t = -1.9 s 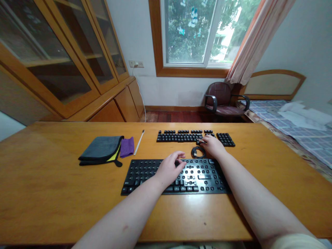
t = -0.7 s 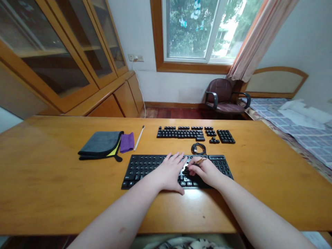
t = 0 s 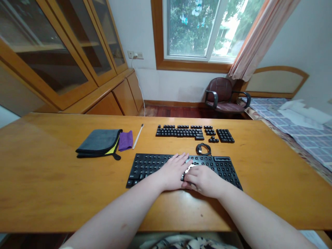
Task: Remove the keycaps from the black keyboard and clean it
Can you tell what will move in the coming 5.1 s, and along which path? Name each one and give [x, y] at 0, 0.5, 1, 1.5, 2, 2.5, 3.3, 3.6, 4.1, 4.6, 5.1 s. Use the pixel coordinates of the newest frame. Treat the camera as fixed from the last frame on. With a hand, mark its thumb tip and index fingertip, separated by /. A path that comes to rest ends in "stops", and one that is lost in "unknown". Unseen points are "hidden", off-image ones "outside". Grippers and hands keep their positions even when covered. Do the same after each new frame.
wire keycap puller with black handle: [188, 174] [208, 156] [202, 162] [204, 163] [198, 161] hidden hidden hidden [191, 164] [185, 177] [199, 165]
small black keycap: [183, 177] [193, 162] [186, 162] [188, 158] [189, 157] [195, 134] [192, 138] stops
left hand: [192, 188]/[194, 162] [195, 175]/[196, 160] [190, 165]/[190, 161] [188, 160]/[190, 155] [188, 159]/[185, 157] [182, 152]/[180, 149] [182, 153]/[182, 150] [183, 153]/[182, 150] [180, 152]/[181, 150] [180, 152]/[182, 150] [182, 153]/[183, 152]
right hand: [184, 185]/[185, 185] [199, 154]/[196, 158] [192, 161]/[190, 161] [193, 163]/[190, 163] [193, 161]/[186, 155] [194, 136]/[193, 134] [194, 140]/[193, 137] [193, 138]/[193, 136] [185, 168]/[188, 175] [181, 187]/[183, 186] [188, 166]/[186, 172]

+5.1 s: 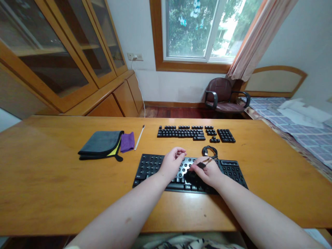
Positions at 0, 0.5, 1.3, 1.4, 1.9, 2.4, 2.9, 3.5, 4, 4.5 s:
wire keycap puller with black handle: [201, 165] [205, 153] [203, 157] [203, 158] [205, 155] [204, 153] [206, 151] [201, 143] hidden hidden
small black keycap: [187, 176] [190, 159] [186, 158] [187, 158] [188, 158] [187, 157] [186, 156] [193, 141] [191, 140] [192, 139]
left hand: [184, 154]/[185, 153] [191, 163]/[191, 156] [191, 162]/[190, 156] [191, 162]/[190, 156] [191, 162]/[192, 156] [190, 161]/[193, 157] [189, 160]/[186, 155] [185, 154]/[183, 148] [182, 151]/[181, 147] [182, 152]/[181, 147]
right hand: [191, 166]/[189, 172] [196, 151]/[191, 156] [193, 157]/[190, 156] [193, 157]/[191, 156] [195, 155]/[191, 156] [197, 151]/[192, 151] [201, 150]/[195, 149] [194, 144]/[192, 143] [193, 140]/[192, 141] [192, 140]/[192, 139]

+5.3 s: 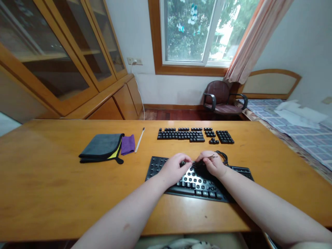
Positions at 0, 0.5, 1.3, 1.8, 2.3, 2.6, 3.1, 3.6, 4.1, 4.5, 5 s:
wire keycap puller with black handle: [206, 159] [209, 168] [198, 183] [212, 164] [209, 162] [210, 162] [208, 162] [207, 159] [217, 152] stops
small black keycap: hidden hidden [190, 182] [201, 172] [196, 166] [195, 166] [192, 164] [195, 157] [197, 150] [189, 142] [188, 140]
left hand: [191, 164]/[193, 163] [200, 196]/[201, 168] [200, 195]/[201, 167] [201, 193]/[202, 168] [195, 172]/[196, 165] [195, 170]/[196, 165] [195, 168]/[195, 163] [194, 170]/[201, 167] [194, 153]/[196, 152] [187, 143]/[188, 144] [188, 143]/[187, 141]
right hand: [204, 159]/[196, 163] [204, 169]/[204, 173] [192, 189]/[194, 188] [204, 163]/[202, 169] [200, 162]/[197, 164] [199, 162]/[198, 163] [198, 163]/[196, 162] [198, 163]/[197, 162] [208, 153]/[206, 154] stops

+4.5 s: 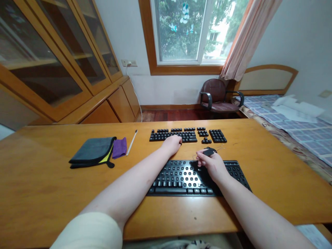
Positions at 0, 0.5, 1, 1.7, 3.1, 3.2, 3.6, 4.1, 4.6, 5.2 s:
wire keycap puller with black handle: [208, 152] [208, 152] [208, 152] [206, 153] [184, 173] [184, 179] [183, 184] [203, 156] [202, 155] [200, 157]
small black keycap: hidden hidden hidden hidden [178, 185] [178, 185] [178, 187] [190, 165] [187, 165] [185, 168]
left hand: [180, 144]/[181, 144] [181, 143]/[180, 142] [181, 142]/[180, 142] [182, 142]/[181, 141] [185, 198]/[183, 168] [186, 197]/[183, 168] [187, 194]/[187, 168] [189, 198]/[187, 167] [189, 169]/[190, 162] [188, 171]/[191, 165]
right hand: [198, 153]/[198, 153] [199, 153]/[198, 153] [198, 152]/[198, 153] [196, 155]/[195, 155] [181, 178]/[181, 179] [180, 186]/[180, 185] [182, 192]/[179, 189] [196, 154]/[193, 159] [197, 155]/[192, 157] [193, 157]/[191, 158]

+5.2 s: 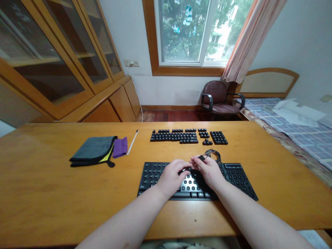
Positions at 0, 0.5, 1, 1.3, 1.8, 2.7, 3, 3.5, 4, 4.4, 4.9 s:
small black keycap: [186, 169] [181, 153] [178, 141] [178, 142] [178, 141] [179, 142] [177, 142] [178, 141] hidden hidden hidden
left hand: [188, 173]/[192, 166] [190, 176]/[194, 173] [178, 145]/[179, 142] [179, 146]/[179, 143] [177, 144]/[177, 143] [181, 143]/[180, 142] [179, 143]/[177, 139] [178, 143]/[178, 139] [179, 142]/[179, 137] [179, 137]/[175, 129] [174, 137]/[180, 130]
right hand: [194, 158]/[192, 159] [190, 162]/[190, 167] [196, 157]/[194, 161] [196, 157]/[195, 162] [196, 158]/[195, 164] [196, 158]/[196, 164] [196, 158]/[195, 164] [196, 158]/[195, 162] [196, 158]/[194, 161] [195, 158]/[194, 162] [195, 158]/[195, 165]

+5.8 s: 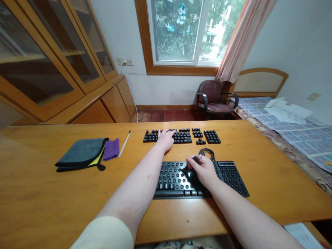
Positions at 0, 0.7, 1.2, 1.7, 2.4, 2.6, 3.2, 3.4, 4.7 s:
wire keycap puller with black handle: [196, 159] [196, 160] [181, 169] [172, 183] [195, 156] [196, 156] [191, 158] stops
small black keycap: hidden hidden [173, 187] [169, 187] [182, 164] [182, 162] [182, 171] [180, 166] [167, 138]
left hand: [171, 139]/[177, 131] [176, 132]/[179, 127] [165, 195]/[168, 168] [174, 193]/[176, 169] [176, 181]/[174, 159] [182, 168]/[183, 158] [182, 174]/[188, 170] [182, 169]/[188, 167] [169, 138]/[168, 135]
right hand: [188, 158]/[188, 163] [188, 159]/[187, 164] [179, 171]/[177, 172] [172, 196]/[170, 195] [189, 154]/[186, 157] [189, 155]/[186, 157] [185, 160]/[183, 162] [187, 157]/[185, 159] [188, 156]/[184, 159]

